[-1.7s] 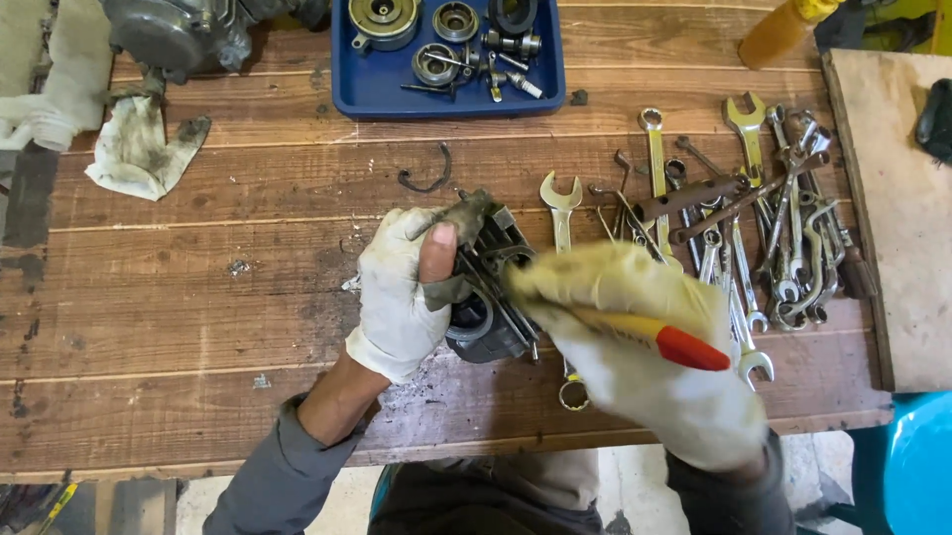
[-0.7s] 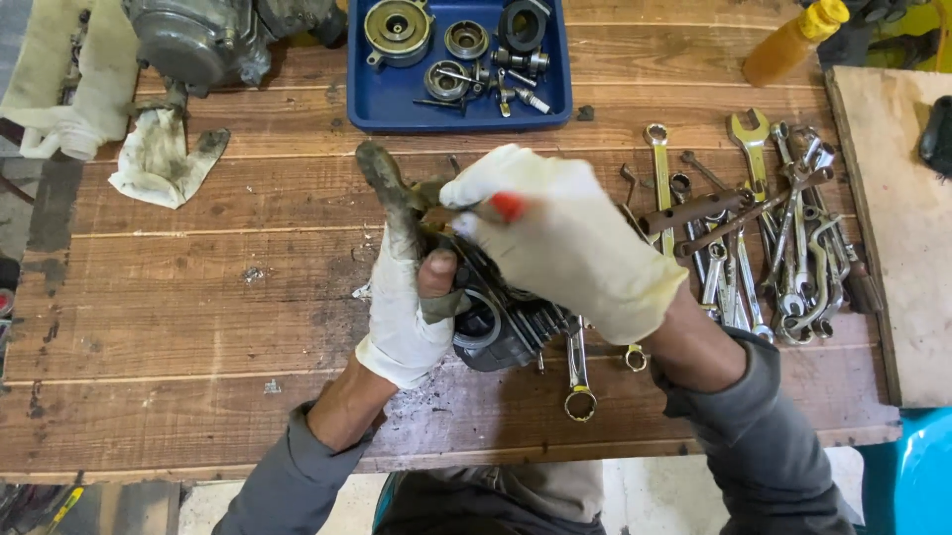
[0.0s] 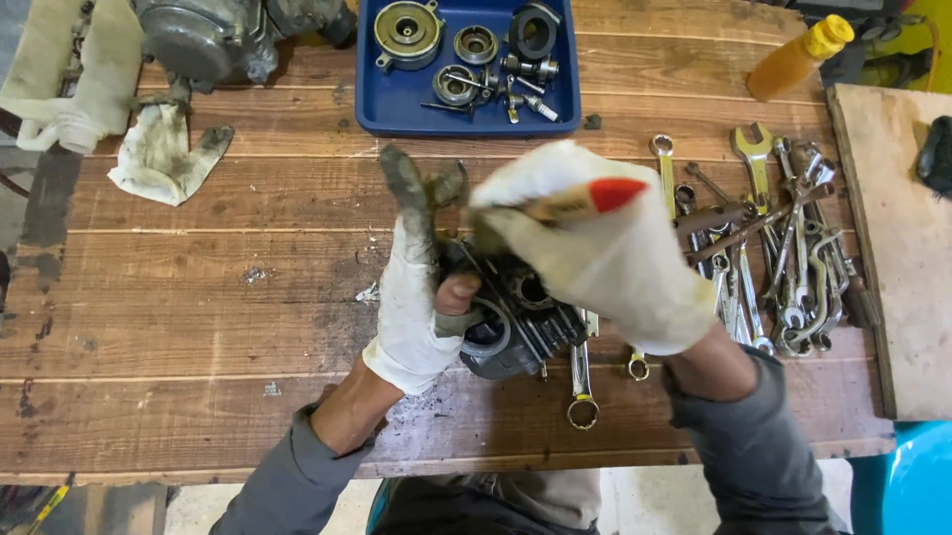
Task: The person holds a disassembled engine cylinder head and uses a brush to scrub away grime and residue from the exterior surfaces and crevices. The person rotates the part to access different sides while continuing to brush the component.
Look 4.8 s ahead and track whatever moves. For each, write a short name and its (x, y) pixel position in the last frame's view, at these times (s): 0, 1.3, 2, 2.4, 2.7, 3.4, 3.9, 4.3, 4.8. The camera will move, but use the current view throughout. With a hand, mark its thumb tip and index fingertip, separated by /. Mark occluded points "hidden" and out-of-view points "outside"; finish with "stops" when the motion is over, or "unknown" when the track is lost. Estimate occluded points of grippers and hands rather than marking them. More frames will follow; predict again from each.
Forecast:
wooden brush with red tip: (553, 210) (519, 222) (518, 199) (550, 216) (668, 284) (680, 368) (555, 449) (600, 433) (607, 435)
left hand: (463, 282)/(424, 198) (470, 281)/(466, 197) (471, 283)/(446, 181) (472, 280)/(423, 185) (471, 276)/(466, 194) (435, 258)/(466, 207) (455, 274)/(480, 216) (489, 274)/(486, 224) (481, 270)/(492, 233)
right hand: (497, 227)/(503, 195) (491, 232)/(500, 232) (489, 219)/(507, 245) (528, 229)/(525, 254) (603, 298)/(598, 303) (601, 360)/(614, 343) (503, 415)/(503, 389) (550, 376)/(582, 356) (560, 369)/(566, 365)

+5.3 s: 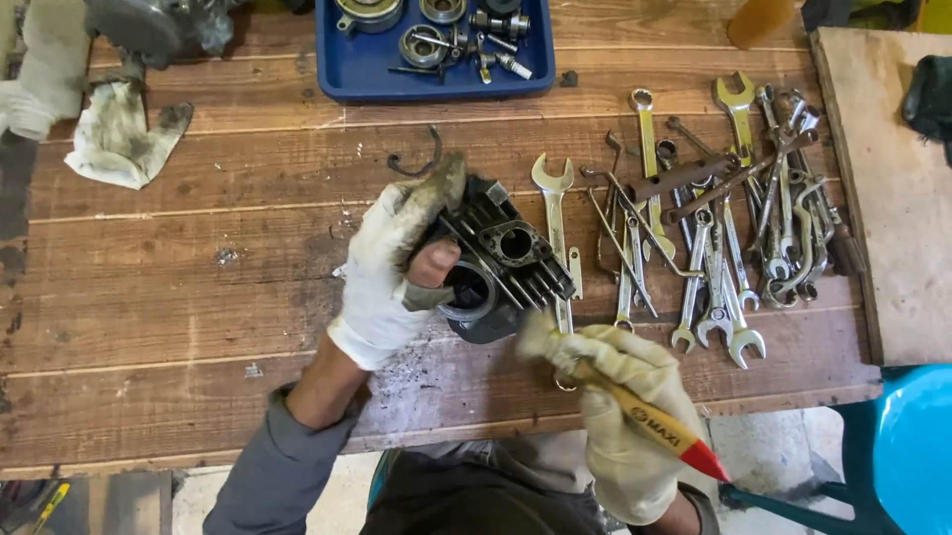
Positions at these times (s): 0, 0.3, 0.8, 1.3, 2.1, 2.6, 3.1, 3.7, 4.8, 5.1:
dark finned engine cylinder head: (495, 260) (488, 257) (489, 259) (483, 259) (466, 268) (465, 279) (461, 285) (463, 286) (470, 270) (465, 265)
wooden brush with red tip: (622, 401) (624, 423) (558, 405) (569, 402) (586, 257) (546, 216) (497, 210) (433, 190) (538, 236) (544, 227)
left hand: (450, 246)/(452, 178) (458, 272)/(434, 150) (455, 255)/(445, 179) (434, 242)/(444, 173) (393, 209)/(447, 192) (390, 208)/(446, 173) (394, 214)/(411, 245) (391, 234)/(405, 161) (388, 213)/(420, 162) (383, 216)/(407, 134)
right hand: (587, 385)/(569, 348) (587, 392)/(597, 360) (508, 367)/(505, 349) (521, 366)/(521, 347) (511, 250)/(506, 240) (466, 235)/(448, 233) (432, 221)/(434, 199) (408, 206)/(401, 207) (475, 241)/(471, 219) (496, 243)/(487, 244)

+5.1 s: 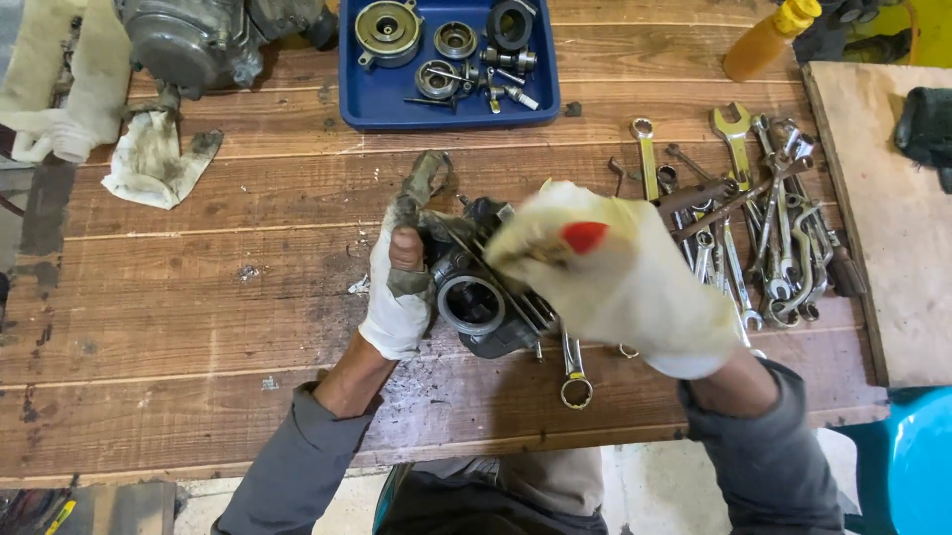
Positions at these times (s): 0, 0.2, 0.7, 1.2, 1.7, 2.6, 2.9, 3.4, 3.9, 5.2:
dark finned engine cylinder head: (479, 282) (493, 287) (492, 278) (490, 281) (486, 281) (507, 277) stops
wooden brush with red tip: (553, 247) (560, 223) (617, 278) (600, 249) (568, 262) (707, 322) (670, 360) (650, 396) (610, 417) (525, 439)
left hand: (405, 236)/(425, 162) (407, 236)/(429, 163) (407, 232)/(430, 168) (403, 231)/(438, 167) (409, 230)/(441, 162) (416, 226)/(442, 170) (402, 209)/(448, 175) (418, 228)/(452, 182) (413, 224)/(446, 176) (404, 225)/(452, 223)
right hand: (509, 261)/(500, 262) (506, 235)/(508, 206) (570, 286)/(574, 283) (543, 265)/(554, 242) (524, 290)/(518, 263) (647, 283)/(634, 288) (610, 412)/(600, 368) (598, 372)/(581, 366) (575, 407)/(565, 364) (506, 434)/(491, 413)

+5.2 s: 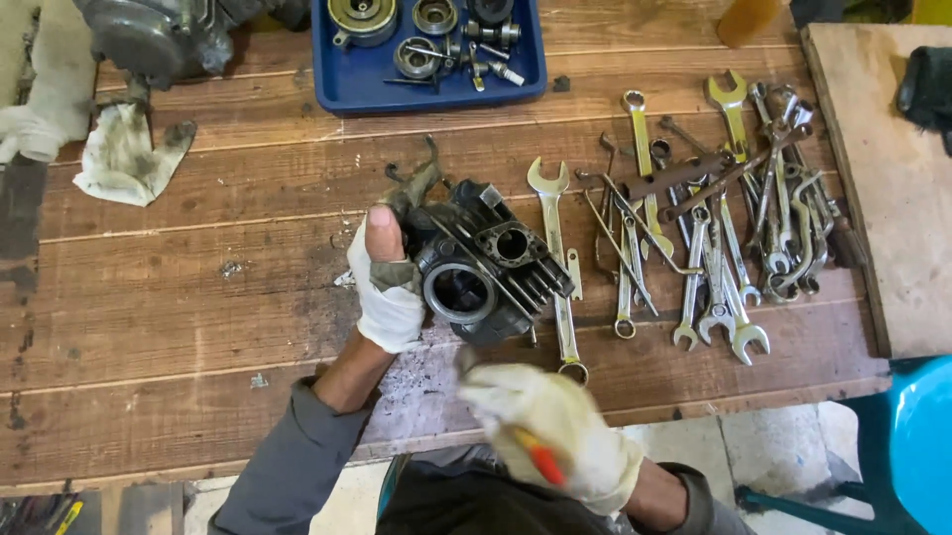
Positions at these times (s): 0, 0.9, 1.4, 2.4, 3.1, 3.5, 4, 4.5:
dark finned engine cylinder head: (485, 262) (487, 240) (488, 239) (477, 209) (469, 191) stops
wooden brush with red tip: (516, 427) (596, 252) (643, 259) (592, 301) (601, 297) (600, 259) (623, 200) (655, 149)
left hand: (377, 211)/(431, 206) (502, 327)/(423, 276) (500, 314)/(412, 212) (486, 268)/(393, 158) (498, 278)/(383, 133) (495, 276)/(388, 136) (493, 278)/(388, 138) (493, 265)/(391, 134)
right hand: (497, 422)/(481, 402) (558, 246)/(566, 234) (595, 241)/(604, 232) (545, 292)/(522, 287) (635, 299)/(615, 304) (557, 258)/(561, 251) (576, 177)/(583, 174) (595, 140)/(608, 123)

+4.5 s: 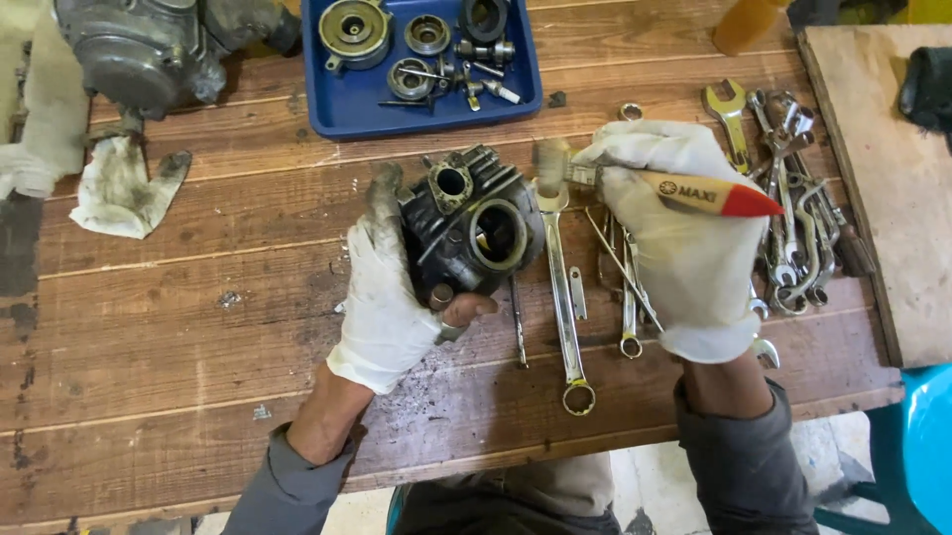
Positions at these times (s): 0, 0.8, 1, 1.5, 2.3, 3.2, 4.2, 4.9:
dark finned engine cylinder head: (469, 224) (456, 240) (463, 236) (453, 248) (460, 261) (463, 262) (477, 279) (489, 275)
wooden brush with red tip: (657, 183) (498, 180) (518, 132) (479, 150) (468, 224) (502, 216) (757, 303) (674, 333)
left hand: (495, 298)/(388, 169) (492, 304)/(386, 176) (487, 298)/(389, 171) (494, 306)/(393, 177) (493, 311)/(392, 204) (502, 318)/(400, 208) (505, 357)/(463, 279) (500, 343)/(438, 286)
right hand: (595, 173)/(609, 158) (448, 192)/(462, 195) (463, 135)/(477, 154) (439, 153)/(456, 177) (421, 257)/(401, 219) (453, 237)/(444, 234) (728, 288)/(726, 288) (623, 328)/(618, 311)

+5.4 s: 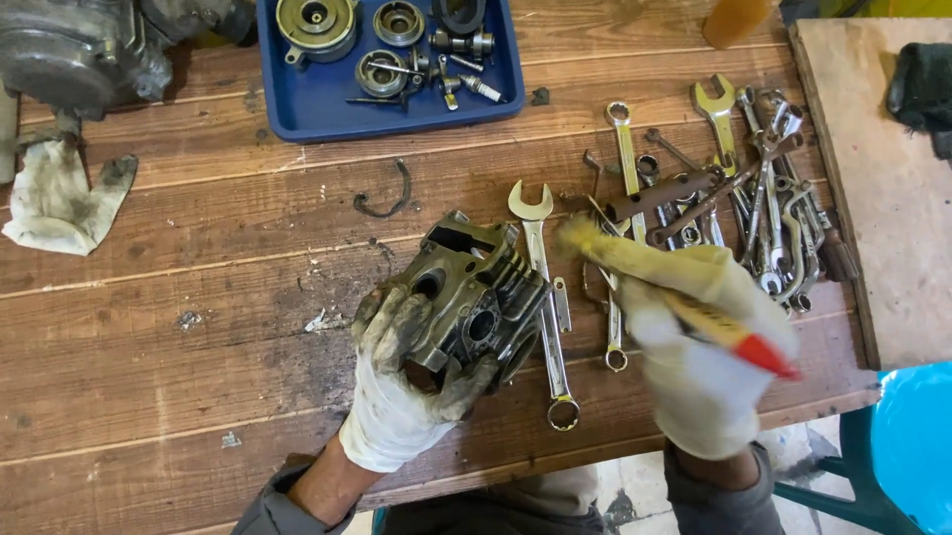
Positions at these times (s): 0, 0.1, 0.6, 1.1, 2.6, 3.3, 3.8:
dark finned engine cylinder head: (469, 300) (465, 301) (469, 301) (481, 313) (488, 310) (491, 318) (509, 312)
wooden brush with red tip: (677, 302) (651, 342) (635, 311) (711, 302) (690, 371) (613, 440) (528, 396)
left hand: (485, 359)/(428, 327) (483, 367)/(408, 316) (461, 374)/(424, 333) (481, 464)/(408, 315) (485, 357)/(460, 269) (455, 361)/(455, 296) (475, 398)/(500, 318)
right hand: (614, 281)/(619, 276) (602, 330)/(600, 321) (583, 304)/(584, 295) (681, 284)/(668, 272) (659, 359)/(638, 370) (593, 443)/(550, 422) (503, 397)/(498, 390)

